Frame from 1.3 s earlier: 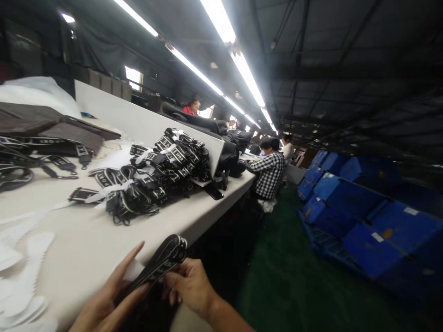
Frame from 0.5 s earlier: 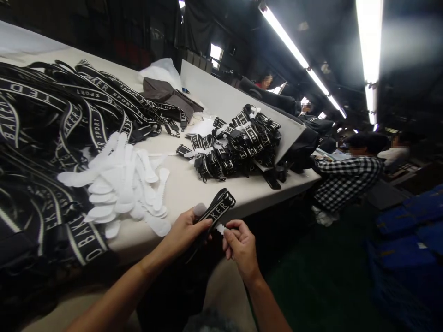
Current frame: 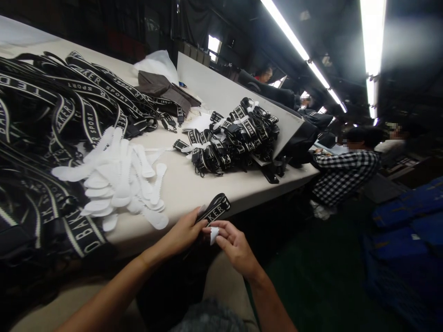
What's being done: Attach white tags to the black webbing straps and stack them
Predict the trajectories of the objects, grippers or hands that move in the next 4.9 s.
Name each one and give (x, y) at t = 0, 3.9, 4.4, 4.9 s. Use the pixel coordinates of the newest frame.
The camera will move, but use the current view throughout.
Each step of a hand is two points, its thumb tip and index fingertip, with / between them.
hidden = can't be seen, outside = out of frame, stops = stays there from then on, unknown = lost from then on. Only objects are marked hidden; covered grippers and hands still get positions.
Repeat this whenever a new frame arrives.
black lettered webbing strap: (210, 216) hidden hidden (232, 243)
white tag: (214, 234) hidden hidden (225, 254)

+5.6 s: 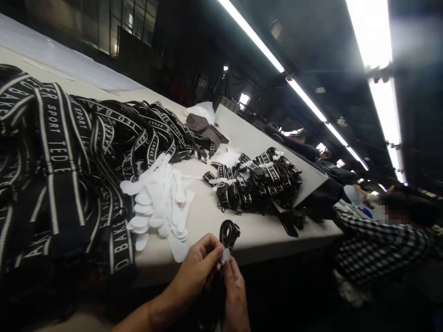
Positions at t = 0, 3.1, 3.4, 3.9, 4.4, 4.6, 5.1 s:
black lettered webbing strap: hidden (278, 324) (266, 306) (246, 265) (237, 278) (229, 267) (219, 266)
left hand: (225, 241)/(219, 253) outside/(276, 320) outside/(262, 331) (245, 280)/(239, 284) (234, 267)/(234, 264) (221, 265)/(229, 253) (227, 247)/(224, 239)
right hand: (226, 259)/(216, 254) (276, 297)/(269, 307) (279, 296)/(272, 294) (275, 265)/(269, 267) (253, 281)/(257, 283) (244, 293)/(244, 297) (222, 325)/(221, 290)

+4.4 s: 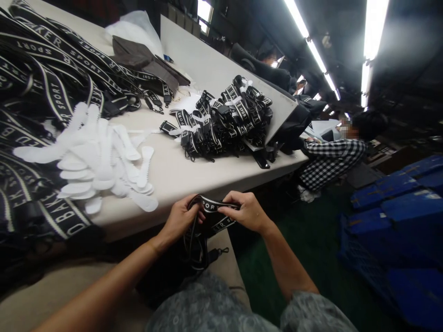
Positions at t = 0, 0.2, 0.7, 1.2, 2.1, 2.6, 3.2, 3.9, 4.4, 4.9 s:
black lettered webbing strap: (208, 208) (201, 203) (188, 205) (179, 211) (167, 204) (172, 201) (185, 198) (231, 225) (213, 221) (198, 229)
left hand: (204, 202)/(206, 200) (192, 204)/(199, 193) (190, 188)/(186, 182) (176, 178)/(174, 173) (157, 169)/(154, 163) (143, 170)/(138, 159) (142, 187)/(157, 167) (216, 244)/(224, 208) (217, 223)/(222, 207) (210, 213)/(211, 220)
right hand: (220, 207)/(225, 208) (218, 217)/(218, 219) (199, 240)/(198, 220) (188, 244)/(189, 230) (189, 234)/(186, 235) (206, 222)/(205, 225) (225, 212)/(226, 216) (254, 224)/(244, 227) (222, 193)/(218, 200) unknown

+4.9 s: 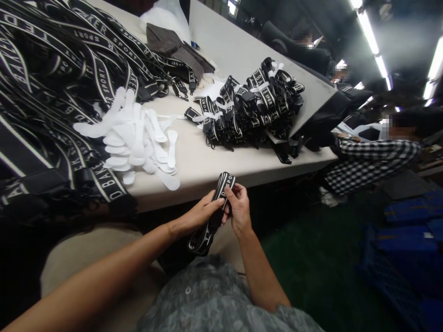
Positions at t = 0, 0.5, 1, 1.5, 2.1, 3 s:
black lettered webbing strap: (215, 212) (219, 212) (215, 179) (196, 165) (181, 150) (216, 194)
white tag: hidden hidden hidden (161, 120) (186, 110) (223, 205)
left hand: (227, 199)/(227, 206) (231, 210)/(232, 211) (204, 193)/(216, 174) (191, 172)/(204, 167) (173, 155)/(186, 156) (223, 193)/(222, 199)

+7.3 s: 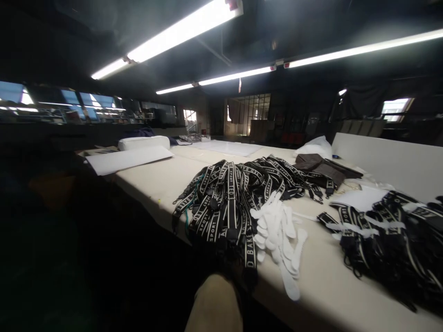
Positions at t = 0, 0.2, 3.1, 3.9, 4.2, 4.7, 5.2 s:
black lettered webbing strap: hidden outside (427, 237) hidden hidden hidden hidden
black lettered webbing strap: hidden hidden hidden hidden (268, 182) (259, 147) (404, 24)

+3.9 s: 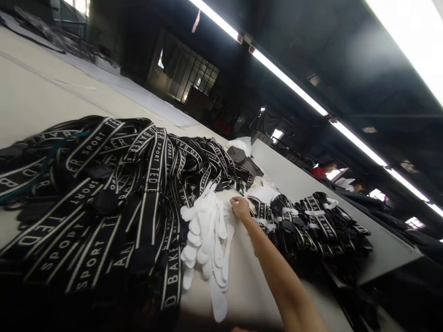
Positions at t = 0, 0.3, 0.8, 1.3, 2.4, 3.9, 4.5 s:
black lettered webbing strap: hidden (207, 172) (214, 126) outside outside outside outside
right hand: (230, 199)/(228, 200) (211, 172)/(213, 175) (225, 125)/(226, 122) unknown

